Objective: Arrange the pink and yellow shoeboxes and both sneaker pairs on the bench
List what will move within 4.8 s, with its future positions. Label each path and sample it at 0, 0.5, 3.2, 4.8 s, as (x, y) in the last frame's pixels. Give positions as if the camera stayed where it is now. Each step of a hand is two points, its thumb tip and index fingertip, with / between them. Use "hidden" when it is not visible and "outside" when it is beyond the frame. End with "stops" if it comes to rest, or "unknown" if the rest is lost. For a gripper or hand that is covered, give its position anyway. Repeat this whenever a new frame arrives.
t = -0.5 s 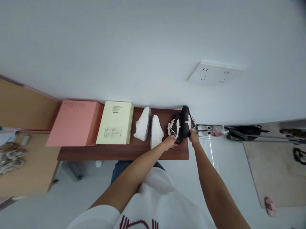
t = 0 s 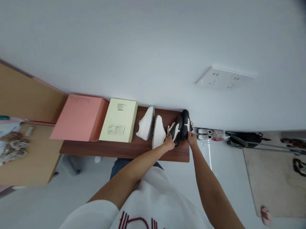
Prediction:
pink shoebox: (79, 118) (79, 118) (79, 120) (59, 124)
left hand: (175, 145)/(172, 137) (122, 150)/(125, 146) (64, 122)/(74, 123) (43, 133)/(58, 129)

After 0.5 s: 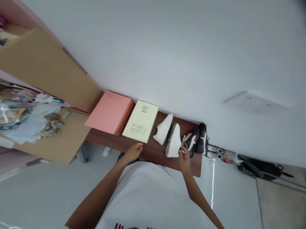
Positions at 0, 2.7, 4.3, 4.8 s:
pink shoebox: (109, 113) (109, 113) (98, 114) (110, 115)
left hand: (142, 148)/(144, 145) (98, 112)/(103, 115) (85, 119)/(94, 118) (100, 119)/(104, 123)
right hand: (181, 151)/(181, 148) (111, 120)/(118, 122) (92, 123)/(104, 118) (108, 126)/(123, 121)

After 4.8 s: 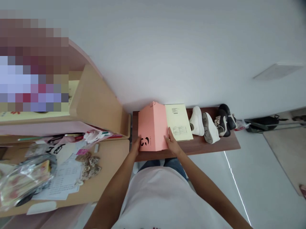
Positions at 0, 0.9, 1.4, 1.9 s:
pink shoebox: (153, 127) (146, 128) (146, 126) (147, 125)
left hand: (141, 136)/(144, 138) (136, 139)/(133, 135) (136, 136)/(133, 133) (135, 136)/(129, 134)
right hand: (165, 136)/(167, 128) (155, 137)/(156, 132) (156, 134)/(157, 130) (163, 133)/(164, 126)

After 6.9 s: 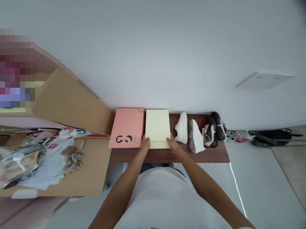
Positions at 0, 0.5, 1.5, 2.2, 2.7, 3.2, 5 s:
white sneaker: (196, 136) (196, 136) (195, 136) (194, 126) (192, 124) stops
left hand: (148, 138)/(148, 134) (157, 136)/(153, 129) unknown

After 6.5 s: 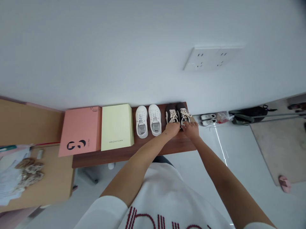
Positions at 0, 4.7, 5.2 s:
left hand: (180, 129)/(178, 127) (118, 154)/(118, 141) (116, 148)/(113, 138)

